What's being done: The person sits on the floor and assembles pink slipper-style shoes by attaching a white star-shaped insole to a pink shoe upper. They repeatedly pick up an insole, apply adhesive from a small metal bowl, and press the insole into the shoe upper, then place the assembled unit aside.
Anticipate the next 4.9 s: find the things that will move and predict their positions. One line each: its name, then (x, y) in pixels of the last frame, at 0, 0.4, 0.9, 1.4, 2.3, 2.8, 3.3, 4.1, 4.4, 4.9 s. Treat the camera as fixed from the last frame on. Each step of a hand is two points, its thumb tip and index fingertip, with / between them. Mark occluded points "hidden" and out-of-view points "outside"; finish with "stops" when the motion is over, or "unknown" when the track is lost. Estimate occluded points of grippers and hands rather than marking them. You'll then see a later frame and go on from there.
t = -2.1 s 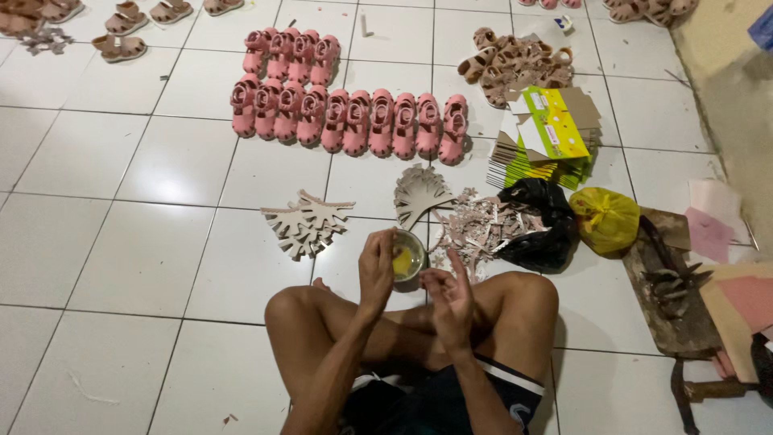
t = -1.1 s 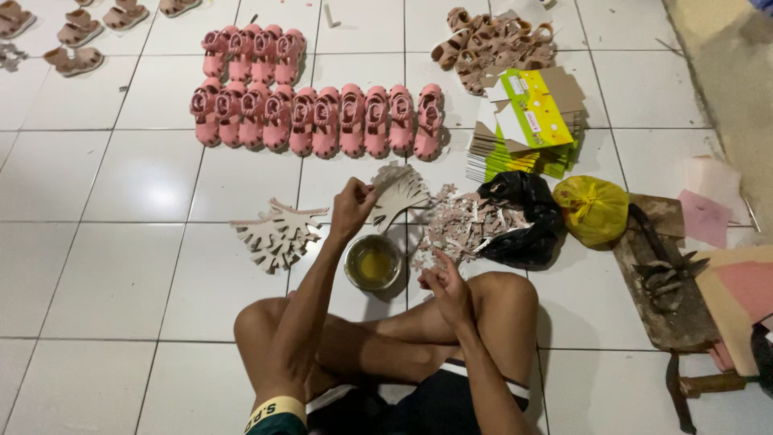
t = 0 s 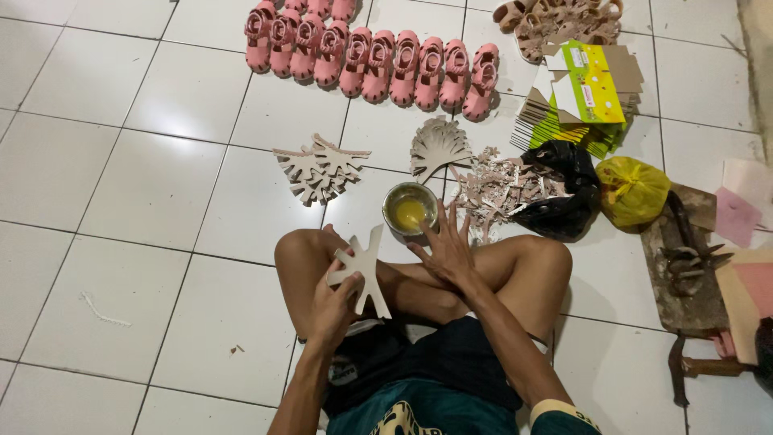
white star-shaped insole piece: (364, 266) (385, 253) (409, 271) (410, 276) (405, 279) (401, 274) (401, 271) (412, 238) (413, 238) (408, 229)
left hand: (356, 275)/(353, 255) (375, 260)/(377, 231) (397, 279)/(404, 242) (396, 286)/(402, 251) (394, 288)/(403, 251) (389, 284)/(395, 247) (390, 280)/(401, 234) (401, 266)/(408, 263) (406, 270)/(413, 271) (400, 263)/(408, 260)
right hand: (409, 245)/(420, 221) (442, 239)/(437, 225) (484, 276)/(446, 226) (478, 283)/(450, 231) (470, 294)/(446, 238) (446, 308)/(427, 259) (446, 303)/(431, 258) (454, 271)/(449, 236) (444, 269)/(435, 242) (441, 274)/(430, 248)

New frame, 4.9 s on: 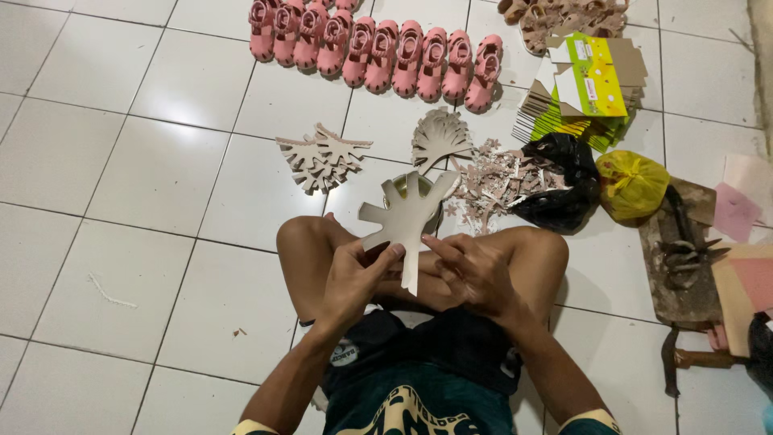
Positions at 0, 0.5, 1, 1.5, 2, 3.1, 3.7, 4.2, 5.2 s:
white star-shaped insole piece: (407, 217) (407, 211) (393, 199) (377, 208) (367, 242) (396, 256) (398, 258) (394, 262) (393, 256)
left hand: (398, 249)/(406, 247) (397, 241)/(404, 238) (386, 226)/(395, 226) (370, 222)/(374, 218) (357, 249)/(358, 249) (384, 256)/(382, 245) (383, 254)/(382, 248) (380, 259)/(380, 251) (379, 249)/(381, 245)
right hand: (438, 262)/(428, 236) (434, 259)/(419, 232) (430, 282)/(408, 261) (489, 210)/(520, 188) (453, 174)/(473, 160) (478, 204)/(508, 180) (497, 192)/(528, 173) (504, 193)/(540, 166) (506, 187)/(557, 166)

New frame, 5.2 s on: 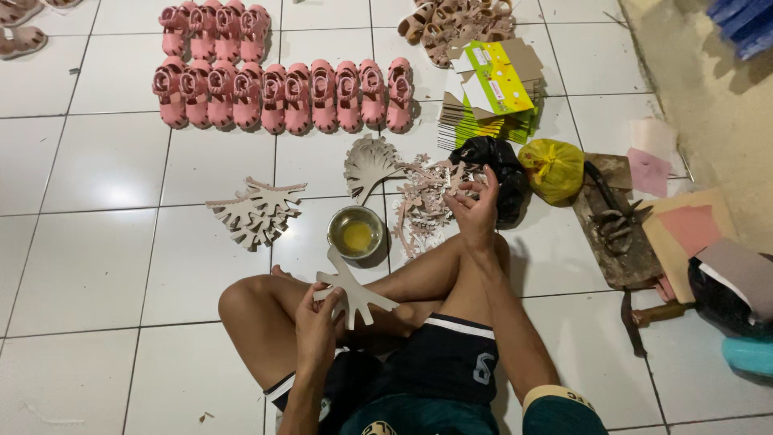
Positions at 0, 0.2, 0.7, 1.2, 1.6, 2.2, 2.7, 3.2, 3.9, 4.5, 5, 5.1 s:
white star-shaped insole piece: (351, 291) (360, 287) (368, 290) (358, 291) (348, 292) (356, 288) (345, 295) (350, 295) (349, 293) (356, 284) (381, 289) (384, 292)
pink scalloped trim strip: (460, 192) (461, 191) (490, 233) (444, 281) hidden hidden hidden hidden hidden hidden hidden hidden
pink scalloped trim strip: hidden hidden hidden hidden hidden hidden hidden hidden hidden (415, 202) (421, 254) (410, 254)
left hand: (336, 289)/(337, 283) (344, 287)/(345, 280) (352, 288)/(353, 282) (342, 289)/(342, 284) (332, 293)/(332, 288) (340, 287)/(339, 281) (330, 295)/(329, 288) (335, 293)/(334, 289) (333, 293)/(333, 288) (342, 282)/(340, 271) (358, 261)/(355, 247) (362, 263)/(356, 243)
right hand: (445, 196)/(486, 166) (453, 200)/(493, 167) (490, 236)/(536, 208) (436, 274)/(443, 216) (449, 190)/(455, 152) (460, 179)/(473, 157) (449, 179)/(436, 151) (448, 193)/(455, 158) (448, 194)/(451, 165) (423, 205)/(428, 177) (423, 247)/(430, 213) (415, 255)/(422, 220)

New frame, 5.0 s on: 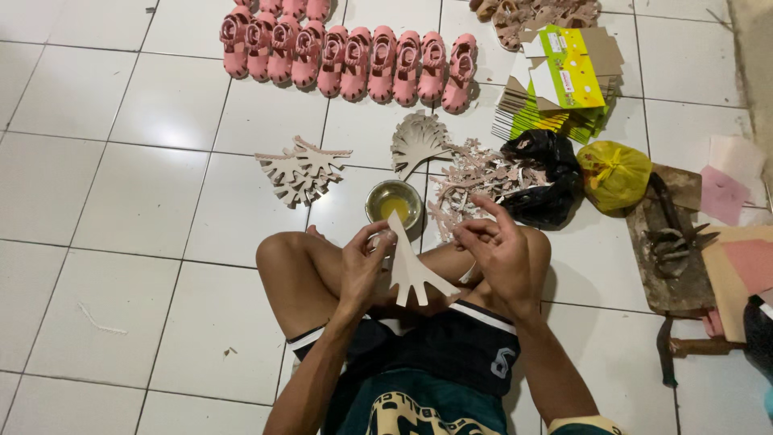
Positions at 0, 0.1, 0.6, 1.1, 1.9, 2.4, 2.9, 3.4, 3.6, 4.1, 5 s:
white star-shaped insole piece: (408, 267) (411, 270) (416, 273) (409, 303) (412, 307) (413, 313) (405, 290) (411, 274) (410, 273) (406, 275) (407, 264)
pink scalloped trim strip: (455, 239) (445, 237) (426, 248) (431, 253) (436, 238) (436, 247) (445, 272) (434, 247) (423, 251) (415, 261) (412, 249)
left hand: (391, 235)/(390, 221) (395, 238)/(392, 218) (401, 247)/(393, 220) (402, 256)/(410, 237) (403, 267)/(403, 243) (405, 269)/(404, 247) (394, 256)/(393, 234) (397, 245)/(395, 233) (400, 244)/(402, 236) (400, 247)/(401, 239) (397, 237)/(398, 231)
right hand: (460, 233)/(472, 200) (450, 239)/(463, 206) (435, 256)/(448, 216) (432, 270)/(431, 222) (441, 276)/(421, 245) (444, 281)/(421, 257) (463, 287)/(462, 256) (446, 259)/(462, 225) (434, 260)/(448, 226) (421, 273)/(435, 238) (421, 263)/(436, 230)

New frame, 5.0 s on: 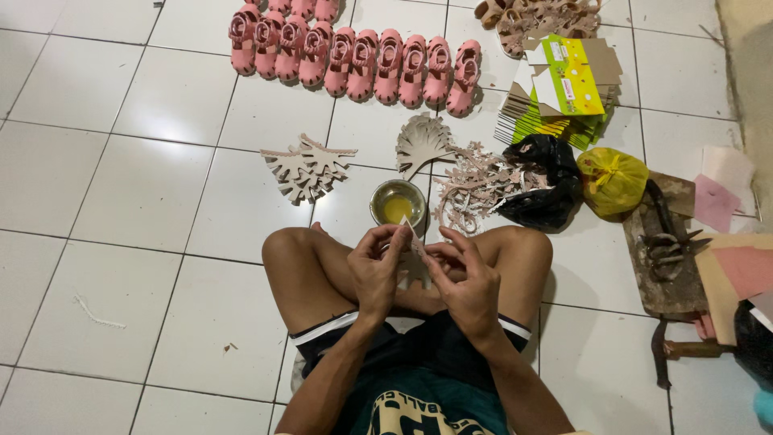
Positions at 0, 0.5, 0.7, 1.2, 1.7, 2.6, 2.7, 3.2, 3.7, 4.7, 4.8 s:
right hand: (426, 260)/(442, 228) (426, 256)/(443, 226) (427, 256)/(443, 226) (427, 249)/(445, 216) (426, 244)/(441, 213) (450, 231)/(484, 199) (450, 230)/(482, 198) (438, 238)/(468, 207) (436, 236)/(473, 204) (453, 227)/(490, 203) (445, 239)/(487, 196)

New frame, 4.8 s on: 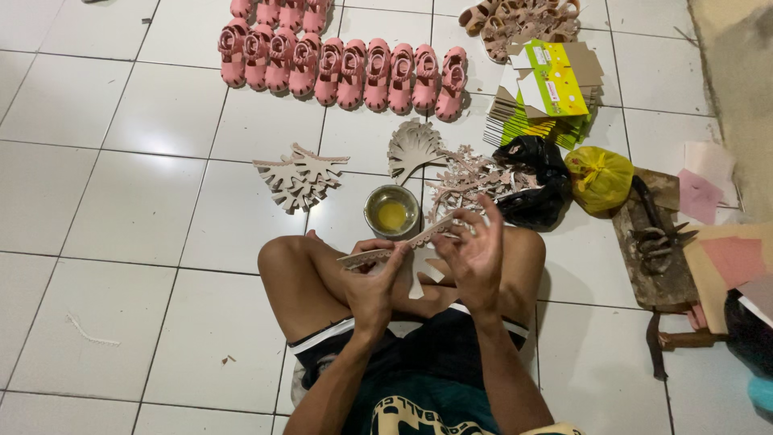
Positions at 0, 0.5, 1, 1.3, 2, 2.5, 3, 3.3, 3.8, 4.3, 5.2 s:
white star-shaped insole piece: (419, 260) (417, 263) (423, 265) (426, 264) (426, 267) (425, 270) (426, 275) (433, 263) (414, 254) stops
pink scalloped trim strip: (413, 243) (421, 239) (427, 239) (425, 242) (427, 241) (425, 245) (429, 250) (430, 248) (414, 237) (415, 242) (417, 243)
left hand: (403, 248)/(393, 242) (415, 251)/(413, 234) (419, 255)/(418, 233) (417, 256)/(418, 234) (420, 254)/(420, 243) (420, 251)/(420, 243) (421, 253)/(420, 247) (410, 266)/(401, 236) (391, 241)/(387, 231) (404, 244)/(405, 244) (391, 235)/(397, 225)
right hand: (440, 240)/(479, 196) (432, 248)/(468, 203) (435, 234)/(463, 211) (440, 228)/(465, 204) (439, 230)/(467, 210) (433, 242)/(454, 201) (441, 239)/(457, 205) (458, 225)/(476, 201) (430, 240)/(457, 202) (428, 244)/(456, 206) (434, 245)/(462, 212)

